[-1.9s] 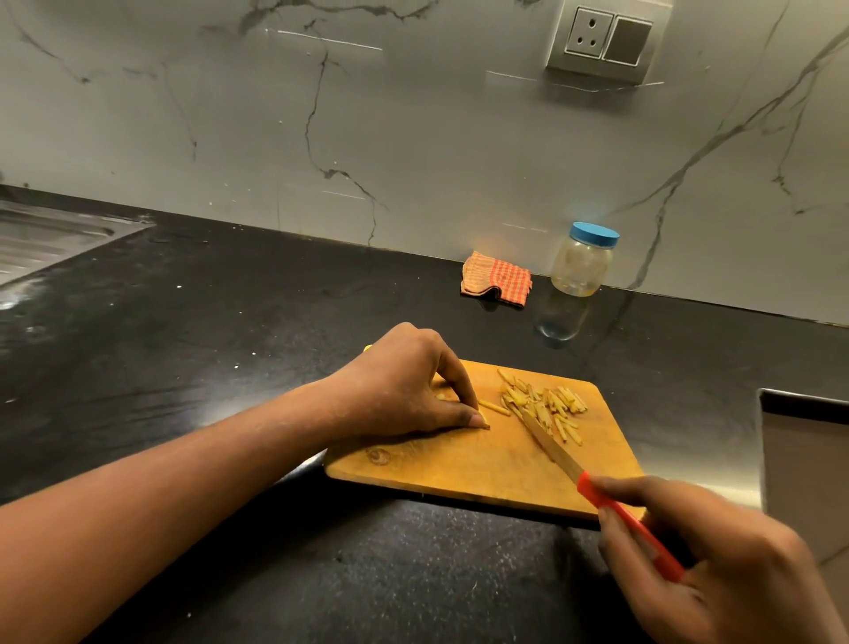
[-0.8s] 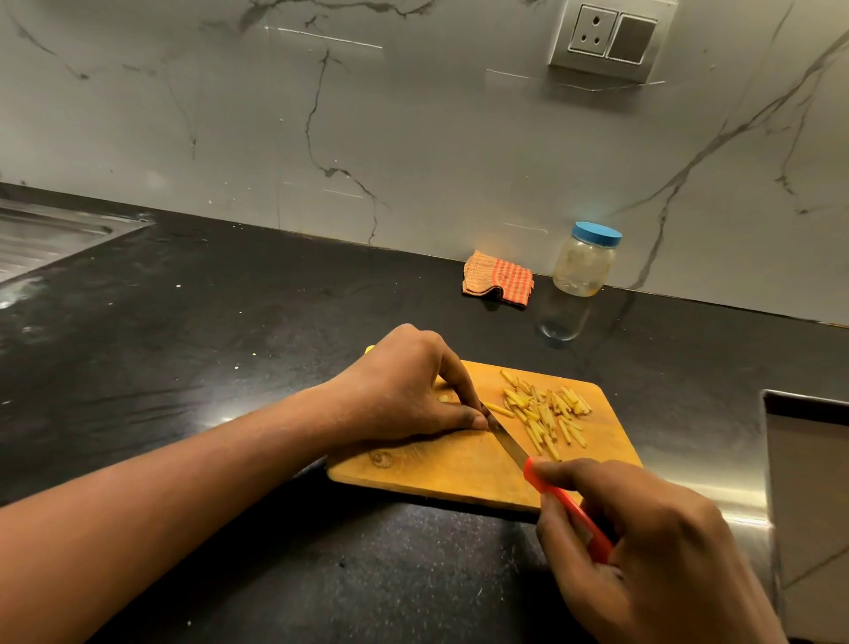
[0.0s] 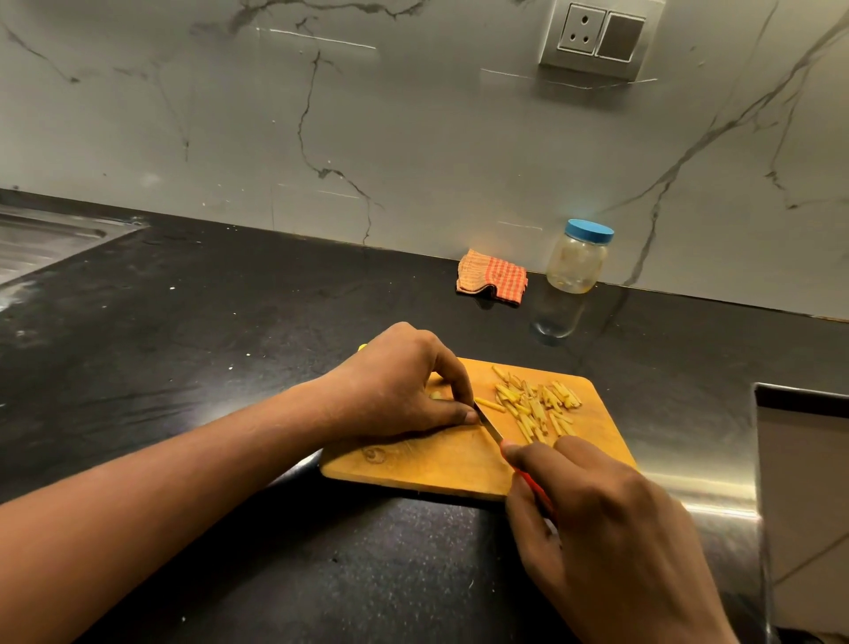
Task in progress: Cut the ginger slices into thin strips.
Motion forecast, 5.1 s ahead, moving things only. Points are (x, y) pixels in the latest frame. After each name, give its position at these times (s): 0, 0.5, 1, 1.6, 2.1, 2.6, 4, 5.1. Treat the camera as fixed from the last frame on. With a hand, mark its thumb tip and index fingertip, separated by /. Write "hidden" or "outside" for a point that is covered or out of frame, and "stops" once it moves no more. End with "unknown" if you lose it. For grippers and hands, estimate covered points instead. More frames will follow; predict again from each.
red-handled knife: (509, 453) (526, 464) (521, 465) (509, 460) (518, 471) (519, 467) (516, 474) (523, 451)
left hand: (480, 413)/(480, 405) (477, 409)/(476, 405) (465, 411)/(479, 406) (463, 412)/(474, 407) (461, 410)/(473, 407) (460, 413)/(472, 409) (452, 395)/(461, 394) (438, 401)/(448, 396)
right hand: (499, 520)/(497, 473) (533, 509)/(518, 472) (526, 512)/(509, 471) (509, 512)/(493, 473) (523, 527)/(505, 489) (524, 526)/(506, 489) (520, 526)/(497, 496) (519, 498)/(507, 459)

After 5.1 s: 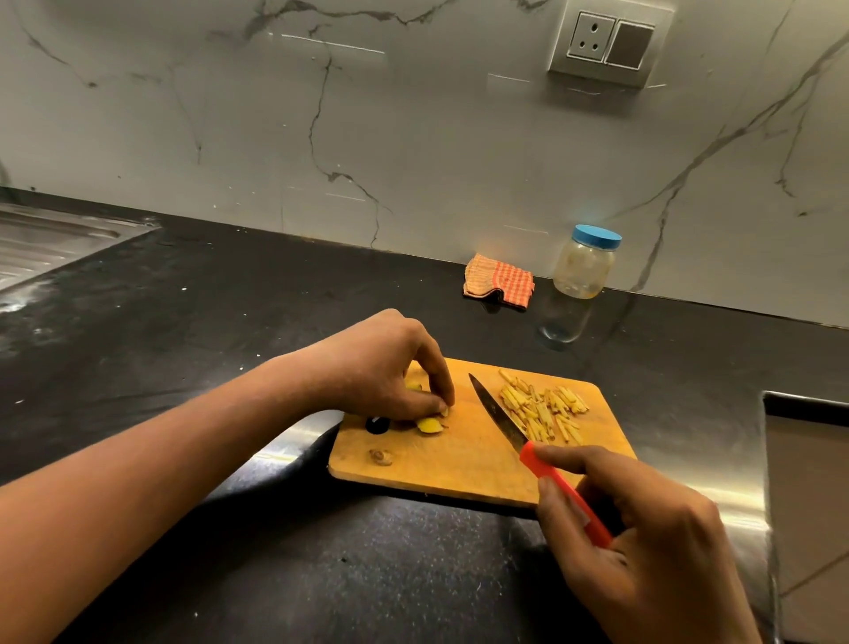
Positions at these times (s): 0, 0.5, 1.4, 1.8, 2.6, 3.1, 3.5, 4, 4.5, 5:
red-handled knife: (531, 455) (544, 459) (530, 459) (524, 462) (542, 471) (524, 463) (513, 453) (524, 480) (548, 462) (520, 472)
small ginger slice: (443, 412) (473, 417) (482, 414) (483, 414) (479, 416) (479, 411) (478, 414) (476, 415) (475, 414) hidden
left hand: (446, 404)/(456, 400) (479, 413)/(483, 405) (484, 411)/(485, 405) (489, 411)/(490, 405) (469, 411)/(482, 408) (481, 410)/(483, 406) (478, 411)/(482, 409) (476, 409)/(481, 409) (469, 408)/(474, 407) (438, 409)/(446, 391)
right hand: (526, 502)/(515, 464) (544, 500)/(531, 462) (524, 506)/(515, 467) (520, 503)/(509, 466) (550, 519)/(534, 480) (524, 507)/(509, 471) (508, 495)/(502, 466) (523, 532)/(512, 499) (553, 502)/(532, 465) (521, 527)/(501, 488)

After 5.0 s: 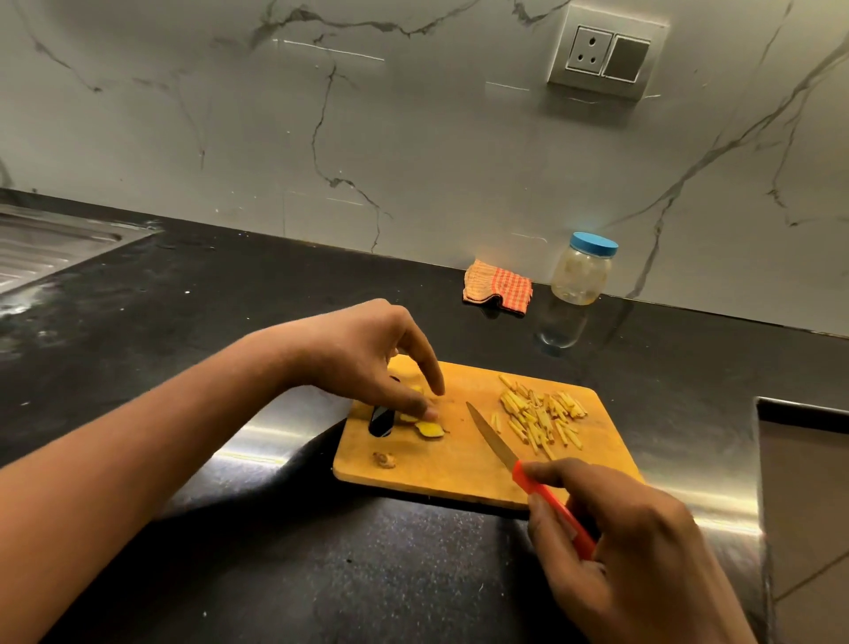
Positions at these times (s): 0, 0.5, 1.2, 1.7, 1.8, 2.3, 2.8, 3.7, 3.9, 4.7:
red-handled knife: (521, 474) (542, 457) (541, 461) (540, 463) (536, 465) (524, 462) (515, 453) (534, 456) (524, 455) (504, 449)
yellow ginger slice: (430, 429) (434, 428) (472, 412) stops
left hand: (440, 413)/(448, 395) (429, 429)/(443, 422) (486, 427)/(467, 400) (477, 416)/(482, 404) (478, 413)/(483, 404) (483, 413)/(476, 406) (480, 413)/(477, 406) stops
right hand: (523, 528)/(503, 490) (538, 502)/(524, 466) (538, 503)/(528, 463) (536, 510)/(526, 472) (535, 513)/(523, 474) (522, 507)/(510, 469) (508, 486)/(500, 459) (536, 499)/(522, 467) (524, 499)/(511, 465) (487, 498)/(487, 465)

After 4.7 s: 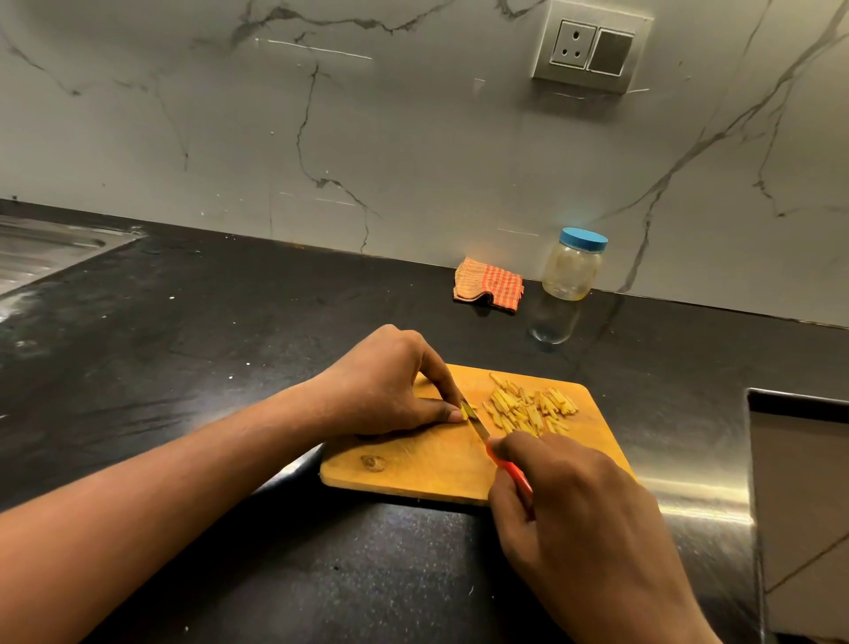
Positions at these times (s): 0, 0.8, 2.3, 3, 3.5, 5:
red-handled knife: (494, 449) (508, 462) (508, 461) (494, 457) (510, 480) (479, 438)
left hand: (464, 411)/(464, 405) (449, 411)/(465, 406) stops
right hand: (477, 500)/(476, 466) (507, 514)/(493, 479) (503, 503)/(489, 471) (473, 497)/(476, 462) (511, 539)/(500, 506) (466, 436)/(464, 417)

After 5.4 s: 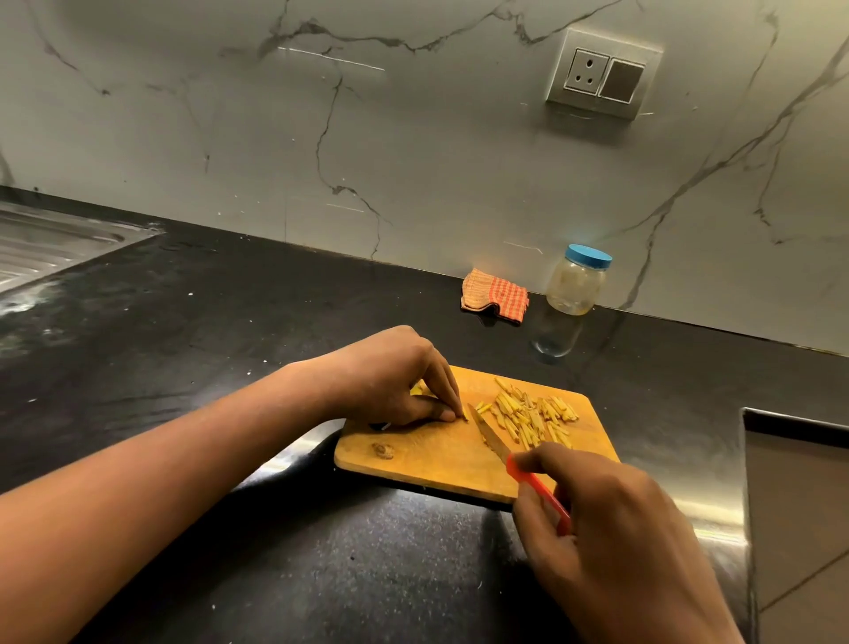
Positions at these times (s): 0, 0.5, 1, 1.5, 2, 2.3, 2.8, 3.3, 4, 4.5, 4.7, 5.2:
red-handled knife: (515, 465) (494, 459) (532, 462) (515, 462) (517, 463) (517, 463) (521, 465) (517, 467) (499, 452) (533, 460) (521, 454) (506, 458)
pale round ginger slice: hidden hidden (411, 394) (413, 394) (433, 399) (448, 405) (465, 417) stops
left hand: (451, 410)/(466, 408) (439, 397)/(453, 397) (412, 425)/(435, 392) (404, 385)/(433, 384) (422, 392)/(442, 387) (435, 397)/(454, 393) (457, 413)/(471, 402) (465, 417)/(473, 407) (466, 418)/(471, 408) stops
right hand: (507, 498)/(496, 474) (487, 502)/(475, 468) (528, 499)/(520, 473) (517, 499)/(504, 470) (518, 498)/(510, 470) (514, 503)/(511, 472) (518, 503)/(513, 469) (515, 508)/(505, 471) (491, 482)/(482, 450) (536, 499)/(517, 476) (522, 491)/(505, 465) (497, 508)/(485, 478)

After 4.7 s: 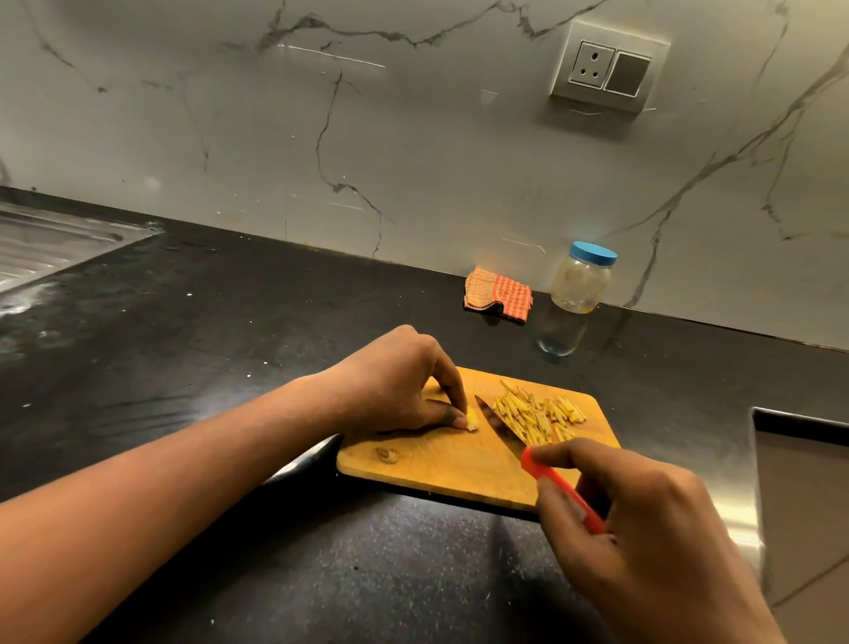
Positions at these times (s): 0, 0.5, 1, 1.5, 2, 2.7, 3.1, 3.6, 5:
red-handled knife: (531, 459) (514, 464) (497, 456) (528, 470) (512, 467) (497, 457) (512, 471) (508, 465) (495, 462)
right hand: (532, 499)/(514, 471) (506, 516)/(493, 484) (483, 452)/(475, 417) (531, 515)/(513, 483) (512, 511)/(498, 477) (482, 458)/(475, 427) (508, 512)/(493, 478) (503, 515)/(490, 480) (479, 466)/(468, 436)

